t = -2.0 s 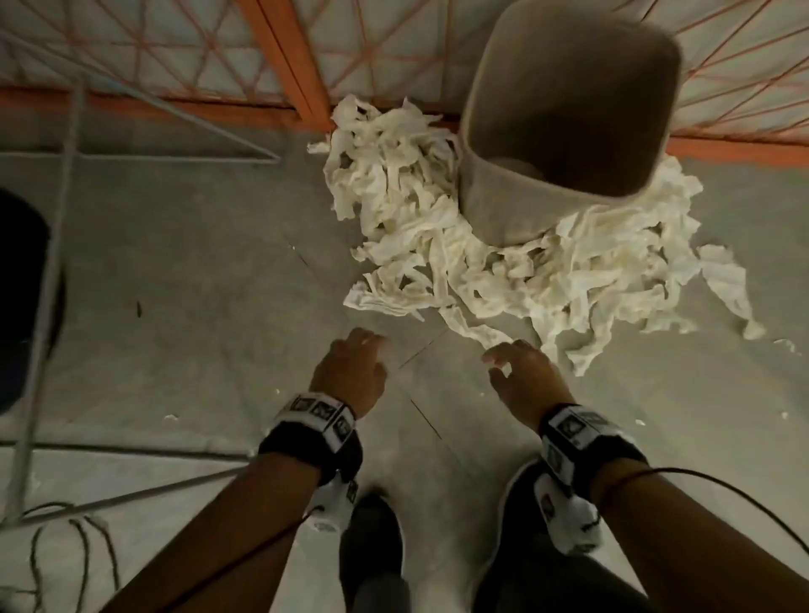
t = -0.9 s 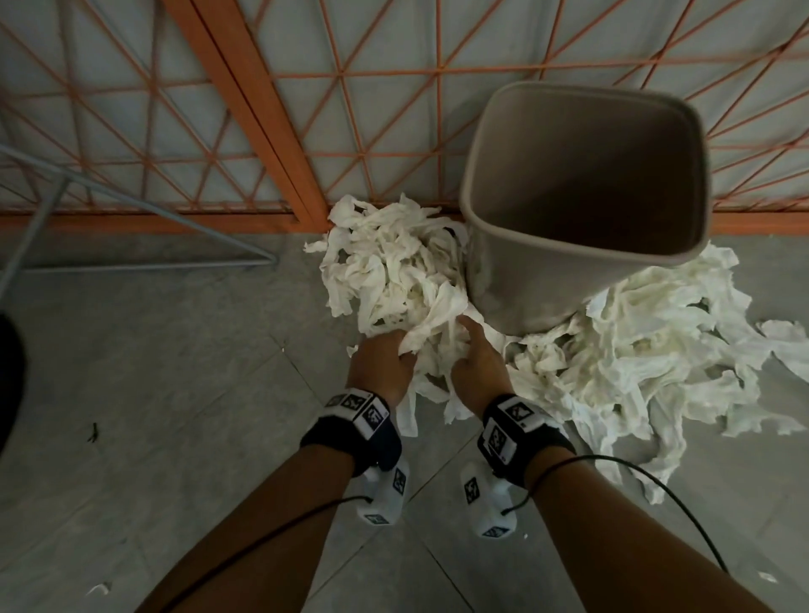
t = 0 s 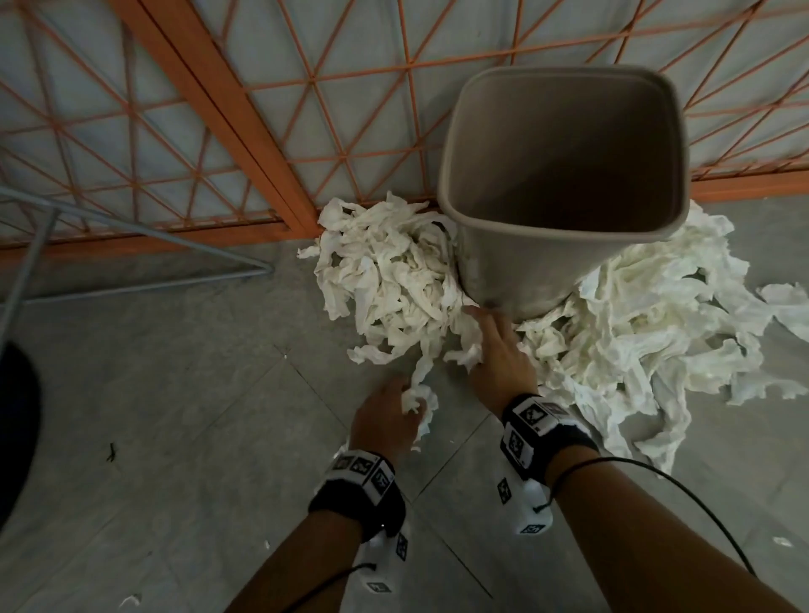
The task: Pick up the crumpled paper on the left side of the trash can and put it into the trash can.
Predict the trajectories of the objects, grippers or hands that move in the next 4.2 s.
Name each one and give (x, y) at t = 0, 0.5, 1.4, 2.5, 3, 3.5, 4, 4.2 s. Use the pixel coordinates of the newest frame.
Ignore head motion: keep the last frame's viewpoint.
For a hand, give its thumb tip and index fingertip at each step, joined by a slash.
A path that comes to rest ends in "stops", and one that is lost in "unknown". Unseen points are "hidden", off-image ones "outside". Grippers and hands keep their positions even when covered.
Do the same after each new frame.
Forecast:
bunch of crumpled white paper: (442, 360) (449, 394) (483, 386) (535, 384) (548, 393) (555, 401) (676, 126) (658, 20)
left hand: (426, 403)/(415, 388) (402, 362)/(391, 337) (439, 371)/(451, 360) (513, 427)/(506, 377) (508, 391)/(537, 350) (520, 396)/(523, 383) (670, 119)/outside outside
right hand: (474, 367)/(465, 314) (461, 390)/(471, 388) (513, 363)/(514, 349) (591, 360)/(609, 329) (602, 390)/(603, 415) (620, 387)/(625, 366) outside outside

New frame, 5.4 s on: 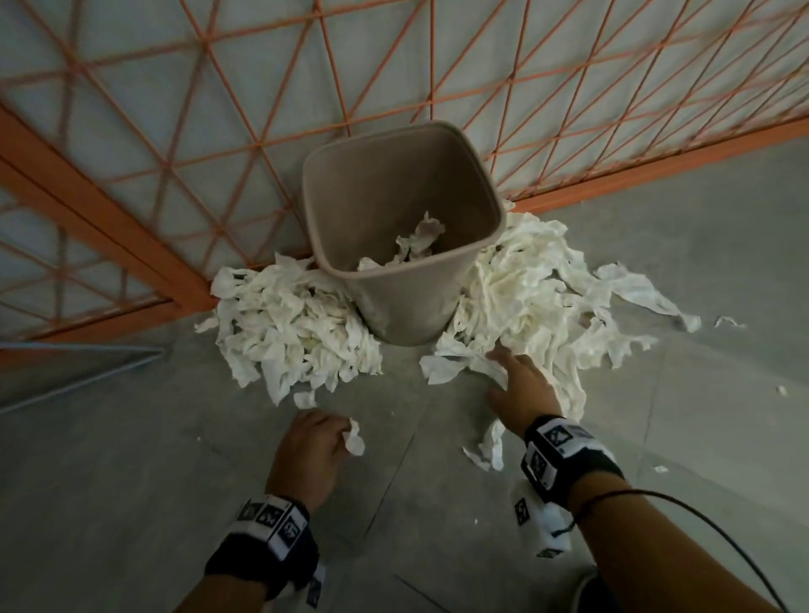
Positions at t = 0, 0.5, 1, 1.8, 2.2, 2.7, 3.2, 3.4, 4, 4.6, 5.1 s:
bunch of crumpled white paper: (322, 356) (322, 356) (322, 356) (399, 393) (348, 357) (302, 368) (339, 356) (341, 357) (342, 351) (352, 363) (367, 359)
left hand: (344, 445)/(350, 438) (463, 376)/(457, 352) (452, 371)/(444, 390) (392, 386)/(400, 364) (364, 365)/(345, 337) (291, 376)/(298, 365) (333, 353)/(323, 345) (317, 366)/(315, 353) (347, 342)/(328, 348) (352, 358)/(339, 354) (378, 357)/(369, 359)
right hand: (492, 388)/(487, 358) (535, 354)/(536, 369) (538, 388)/(536, 380) (572, 373)/(564, 358) (491, 436)/(502, 431) (438, 432)/(422, 385) (412, 385)/(428, 400) (376, 369)/(388, 354) (372, 383)/(377, 362) (466, 388)/(472, 394) (436, 443)/(437, 414)

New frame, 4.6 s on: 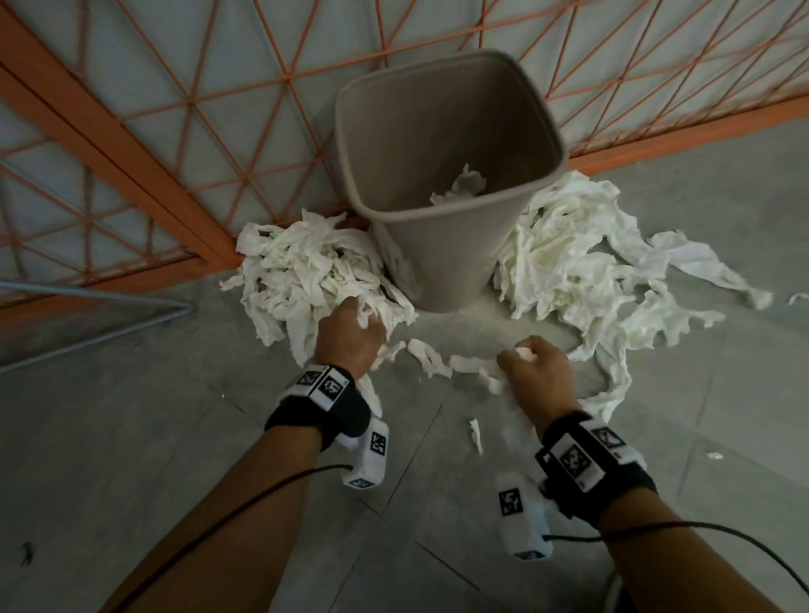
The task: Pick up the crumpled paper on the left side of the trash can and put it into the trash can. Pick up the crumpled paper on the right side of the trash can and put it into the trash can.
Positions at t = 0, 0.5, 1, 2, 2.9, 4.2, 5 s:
bunch of crumpled white paper: (379, 326) (394, 323) (345, 335) (393, 343) (358, 221) (439, 183) (439, 183)
left hand: (380, 319)/(367, 315) (408, 319)/(398, 322) (299, 320)/(311, 315) (376, 365)/(383, 321) (346, 179)/(350, 127) (412, 420)/(407, 377) (313, 342)/(352, 345)
right hand: (503, 355)/(510, 361) (468, 411)/(469, 382) (431, 362)/(428, 351) (459, 372)/(465, 370) (420, 333)/(415, 347) (591, 237)/(538, 219) (546, 285)/(544, 297)

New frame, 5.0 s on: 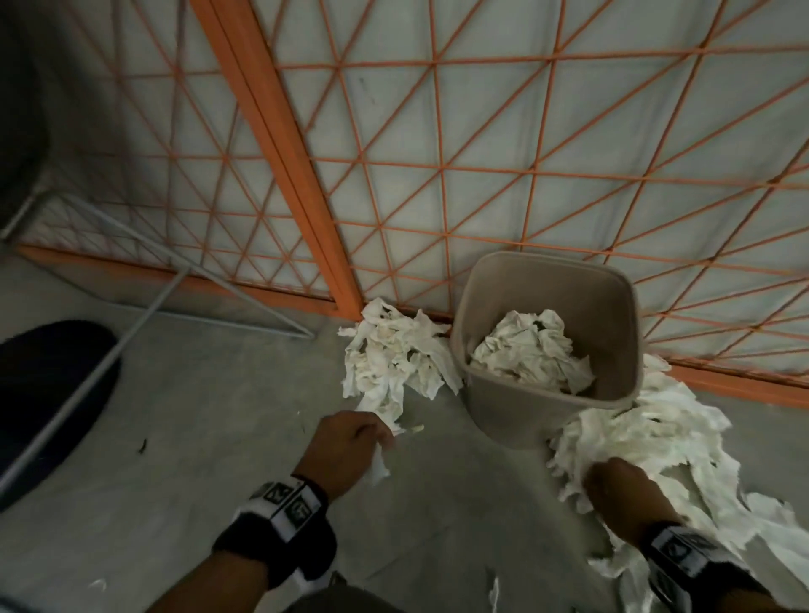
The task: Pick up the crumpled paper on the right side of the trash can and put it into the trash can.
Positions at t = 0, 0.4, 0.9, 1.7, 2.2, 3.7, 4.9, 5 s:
bunch of crumpled white paper: (377, 404) (375, 392) (396, 418) (387, 404) (560, 262) (534, 355) stops
bunch of crumpled white paper: (396, 348) (396, 348) (396, 348) (396, 348) (396, 348) (399, 344) (401, 355) (409, 362)
left hand: (368, 430)/(392, 447) (367, 405)/(353, 404) (372, 417)/(375, 396) (349, 383)/(352, 388) (534, 215)/(532, 222) (383, 367)/(383, 304) (397, 362)/(394, 315) (404, 371)/(406, 327)
right hand: (589, 481)/(585, 490) (495, 491)/(500, 492) (398, 419)/(380, 383) (378, 388)/(367, 387) (549, 222)/(552, 218) (402, 376)/(418, 320) (387, 365)/(394, 339) (394, 368)/(403, 336)

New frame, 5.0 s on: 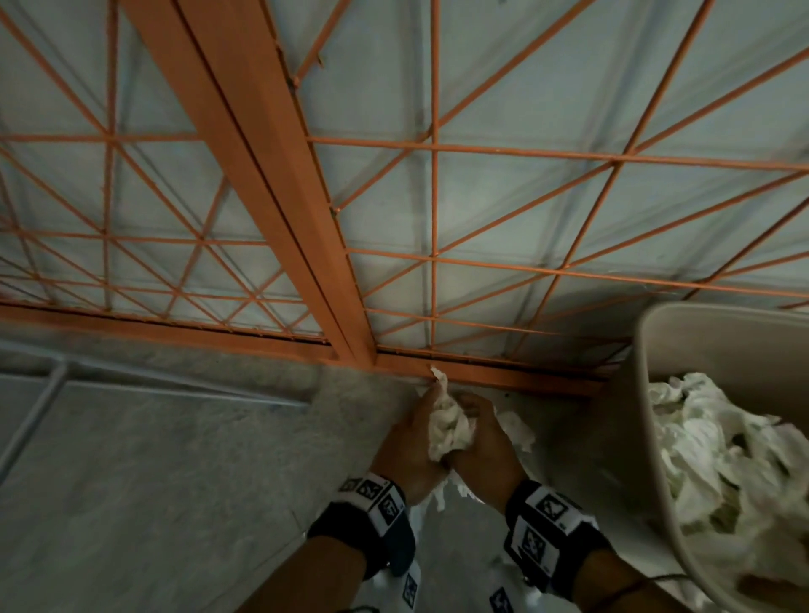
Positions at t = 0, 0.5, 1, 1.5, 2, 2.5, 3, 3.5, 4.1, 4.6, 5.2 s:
bunch of crumpled white paper: (449, 423) (440, 421) (796, 326) (717, 453) (717, 453) (717, 453) (717, 453) (717, 453) (717, 453) (717, 453) hidden
bunch of crumpled white paper: outside outside outside outside outside outside outside outside outside hidden (749, 405)
left hand: (460, 456)/(451, 386) (482, 469)/(492, 420) outside outside outside outside outside outside outside unknown
right hand: (443, 452)/(451, 402) (443, 464)/(443, 418) outside outside outside outside outside outside outside unknown

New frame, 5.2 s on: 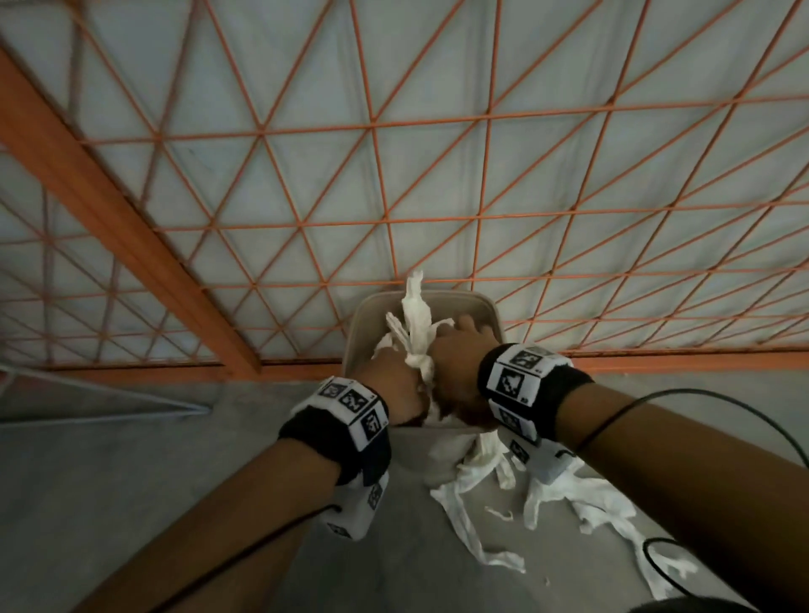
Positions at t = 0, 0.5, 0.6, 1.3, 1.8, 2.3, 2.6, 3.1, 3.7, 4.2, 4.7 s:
bunch of crumpled white paper: (417, 341) (437, 374) stops
bunch of crumpled white paper: (531, 480) (531, 480) (531, 480) (539, 428) (539, 416) (539, 422) (534, 418) (538, 418) (542, 411) (538, 420) (552, 481)
left hand: (426, 397)/(419, 381) (442, 361)/(476, 339) (503, 444)/(529, 434) (496, 550)/(506, 550) (493, 496)/(508, 476) (515, 506)/(507, 503) (493, 529)/(514, 478) (502, 572)/(490, 547) (521, 476)/(531, 420) (519, 475)/(513, 447) (514, 536)/(540, 501)
right hand: (432, 386)/(435, 356) (535, 334)/(499, 316) (581, 364)/(548, 345) (567, 514)/(569, 514) (648, 520)/(644, 469) (625, 484)/(627, 509) (630, 497)/(632, 470) (583, 486)/(572, 458) (540, 484)/(545, 482) (557, 448)/(549, 421) (607, 449)/(598, 433)

